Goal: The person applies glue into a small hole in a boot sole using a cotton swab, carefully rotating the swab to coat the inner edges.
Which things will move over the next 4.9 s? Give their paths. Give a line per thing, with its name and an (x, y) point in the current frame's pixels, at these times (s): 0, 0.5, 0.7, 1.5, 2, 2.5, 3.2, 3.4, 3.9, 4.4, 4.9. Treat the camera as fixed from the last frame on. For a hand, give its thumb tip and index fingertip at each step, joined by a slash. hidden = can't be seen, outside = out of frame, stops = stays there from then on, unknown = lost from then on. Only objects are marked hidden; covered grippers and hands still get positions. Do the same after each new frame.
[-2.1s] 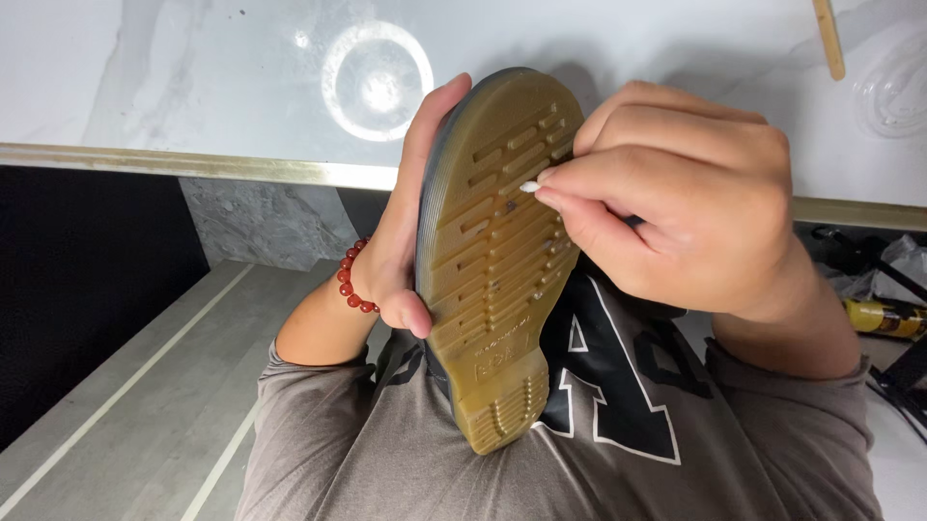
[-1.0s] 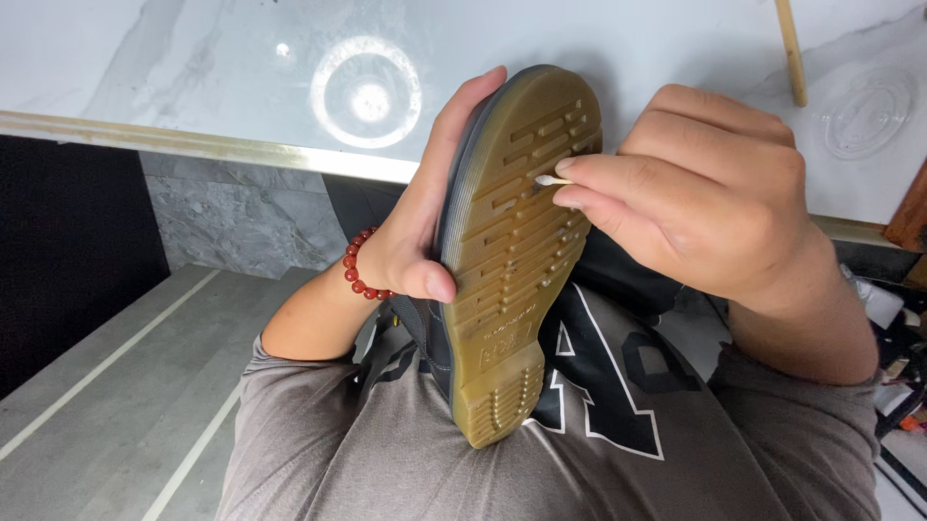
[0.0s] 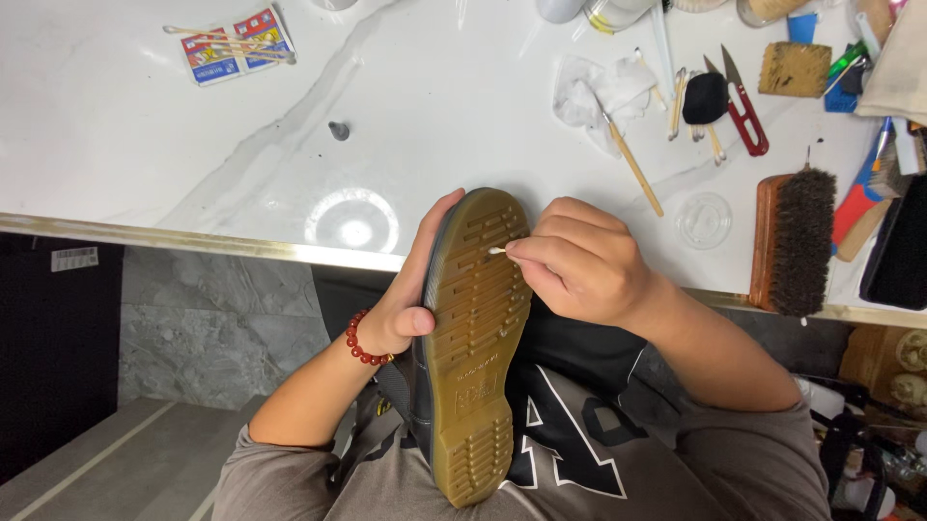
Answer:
black boot with amber rubber sole: (469, 344) (470, 340) (476, 331) (476, 315) (473, 310) (476, 311) (481, 296) (481, 299) stops
wooden cotton swab: (504, 250) (495, 258) (504, 259) (501, 255) (490, 263) (517, 249) (538, 293) (545, 297) (550, 310) (537, 338) (535, 320)
left hand: (428, 321)/(461, 191) (429, 328)/(466, 195) (437, 330)/(467, 201) (425, 340)/(458, 199) (424, 349)/(450, 198) (428, 335)/(447, 200) (476, 408)/(449, 223) (473, 410)/(448, 225) (474, 414)/(451, 229) (473, 412)/(452, 230) (466, 408)/(443, 231)
right hand: (517, 245)/(519, 244) (504, 258)/(501, 251) (515, 254)/(511, 250) (509, 250)/(511, 248) (508, 269)/(507, 255) (522, 242)/(523, 233) (521, 293)/(519, 269) (526, 295)/(533, 283) (507, 300)/(523, 285) (496, 325)/(507, 313) (494, 308)/(506, 294)

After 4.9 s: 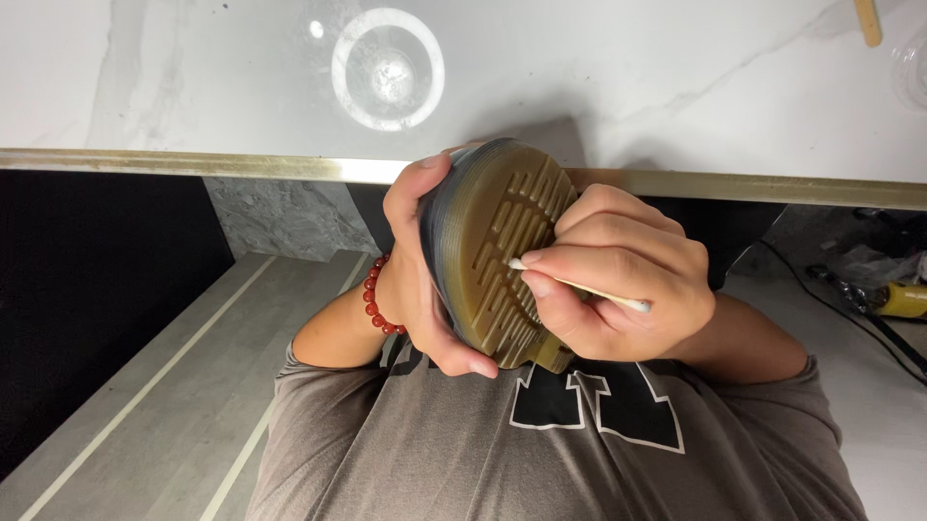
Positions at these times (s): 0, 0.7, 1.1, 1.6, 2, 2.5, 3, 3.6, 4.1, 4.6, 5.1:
wooden cotton swab: (579, 285) (588, 256) (587, 264) (582, 274) (580, 269) (576, 274) (582, 252) (574, 274) (589, 256) (579, 277) (578, 263)
right hand: (521, 261)/(536, 251) (532, 229)/(545, 217) (533, 237)/(546, 225) (534, 247)/(544, 237) (538, 237)/(542, 235) (532, 239)/(536, 236) (537, 218)/(549, 217) (519, 243)/(530, 239) (530, 241)/(546, 225) (519, 260)/(535, 248) (518, 236)/(534, 228)

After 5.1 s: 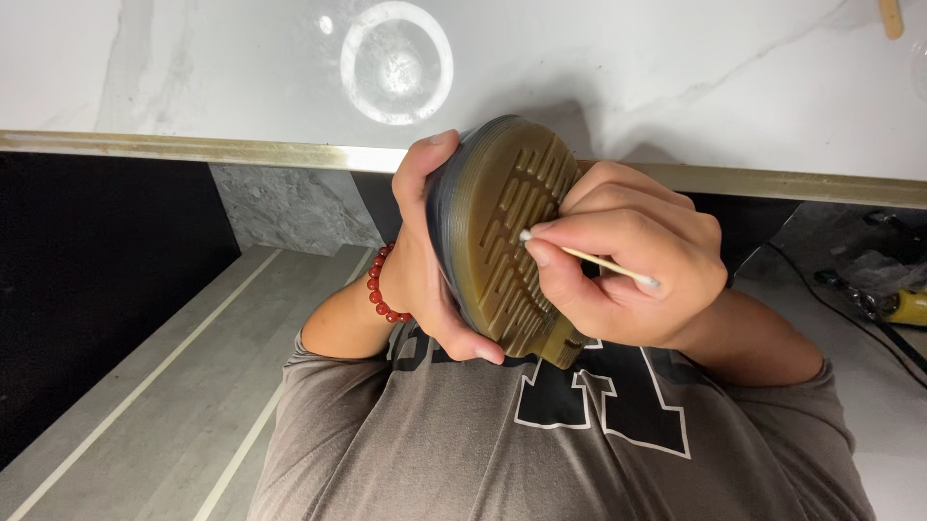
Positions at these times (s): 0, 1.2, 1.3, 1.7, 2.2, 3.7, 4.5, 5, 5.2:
wooden cotton swab: (591, 258) (586, 271) (599, 245) (590, 275) (594, 284) (601, 263) (606, 253) (592, 278) (594, 288)
left hand: (502, 357)/(440, 140) (497, 357)/(440, 143) (498, 353)/(441, 145) (502, 362)/(443, 152) (509, 368)/(450, 157) (506, 370)/(452, 153) (507, 362)/(448, 146) (505, 362)/(446, 142) (506, 359)/(455, 142)
right hand: (529, 230)/(546, 221) (527, 250)/(545, 248) (544, 214)/(560, 217) (534, 247)/(554, 245) (532, 266)/(551, 257) (550, 239)/(560, 233) (546, 231)/(562, 229) (535, 249)/(552, 243) (541, 267)/(557, 264)

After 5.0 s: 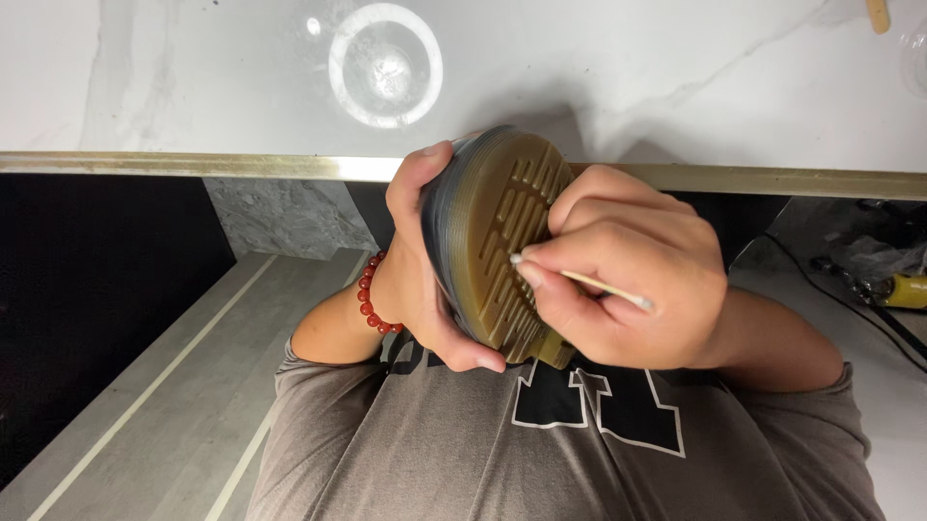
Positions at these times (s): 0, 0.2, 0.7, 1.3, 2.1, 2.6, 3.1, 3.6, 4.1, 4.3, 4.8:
black boot with amber rubber sole: (495, 243) (498, 243) (500, 246) (502, 247) (524, 234) (493, 276) (490, 268) (496, 257) (495, 253) (496, 254) (503, 251)
wooden cotton swab: (581, 279) (583, 288) (547, 244) (550, 261) (555, 204) (558, 216) (550, 249) (559, 253) (528, 254) (537, 250) (558, 238)
left hand: (499, 365)/(431, 146) (500, 361)/(440, 146) (494, 368)/(435, 155) (492, 370)/(434, 156) (490, 306)/(454, 96) (431, 238)/(485, 86) (444, 272)/(507, 96) (431, 269)/(501, 98) (425, 264)/(495, 97) stops
right hand: (523, 251)/(540, 245) (530, 268)/(545, 266) (541, 245)/(561, 228) (551, 258)/(566, 248) (561, 207)/(567, 202) (545, 229)/(562, 208) (537, 222)/(545, 217) (535, 235)/(547, 224) (530, 230)/(540, 224) (532, 224)/(537, 222) (541, 222)/(550, 215)

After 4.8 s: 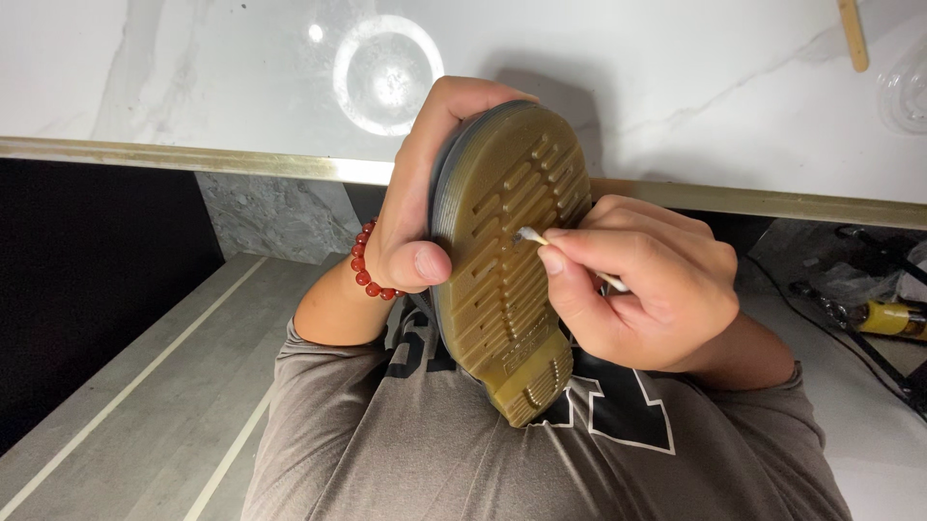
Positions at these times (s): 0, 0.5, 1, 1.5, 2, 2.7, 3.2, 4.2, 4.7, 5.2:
black boot with amber rubber sole: (508, 260) (498, 256) (494, 248) (496, 249) (494, 258) (500, 257) (495, 254) (491, 273) (480, 267) (469, 265)
wooden cotton swab: (562, 252) (545, 253) (522, 262) (528, 246) (532, 221) (533, 202) (512, 223) (520, 212) (483, 235) (490, 217)
left hand: (438, 265)/(513, 105) (432, 269)/(503, 105) (431, 269)/(500, 99) (430, 260)/(496, 98) (434, 258)/(502, 98) (431, 254)/(500, 103) (436, 255)/(501, 105) (424, 252)/(504, 102) (410, 248)/(492, 108) (390, 254)/(480, 104)
right hand: (545, 236)/(557, 229) (540, 230)/(552, 218) (535, 234)/(539, 229) (541, 227)/(544, 220) (550, 207)/(551, 196) (535, 188)/(539, 180) (530, 210)/(523, 193) (537, 203)/(523, 192) (506, 212)/(497, 201) (500, 193)/(489, 183)

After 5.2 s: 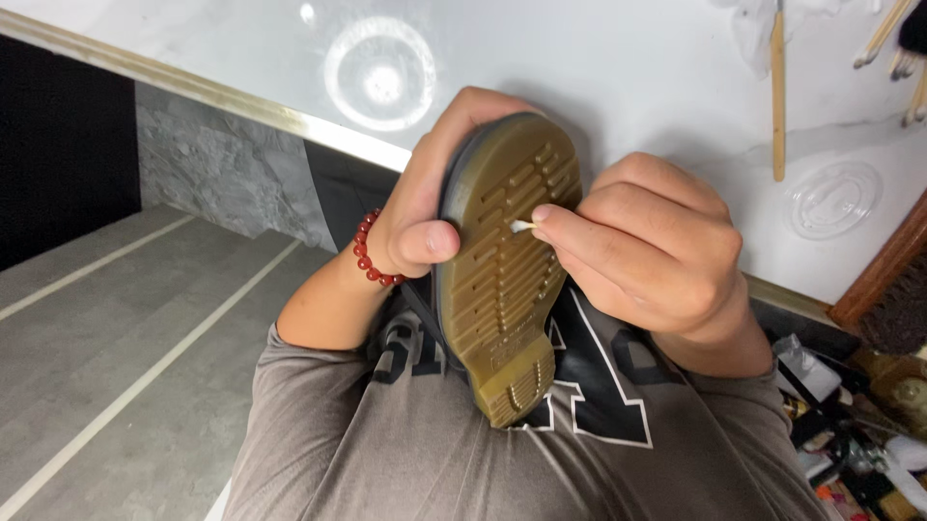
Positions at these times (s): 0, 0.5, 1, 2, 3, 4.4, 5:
wooden cotton swab: (529, 226) (550, 208) (551, 210) (524, 243) (538, 230) (510, 242) (542, 231)
left hand: (447, 241)/(532, 121) (458, 235)/(534, 116) (453, 241)/(538, 115) (438, 221)/(542, 113) (450, 221)/(542, 110) (436, 224)/(528, 126) (439, 225)/(535, 122)
right hand: (537, 206)/(540, 194) (556, 209)/(551, 191) (576, 226)/(564, 203) (555, 235)/(549, 221) (542, 229)/(548, 216) (529, 242)/(524, 231) (544, 237)/(551, 215)

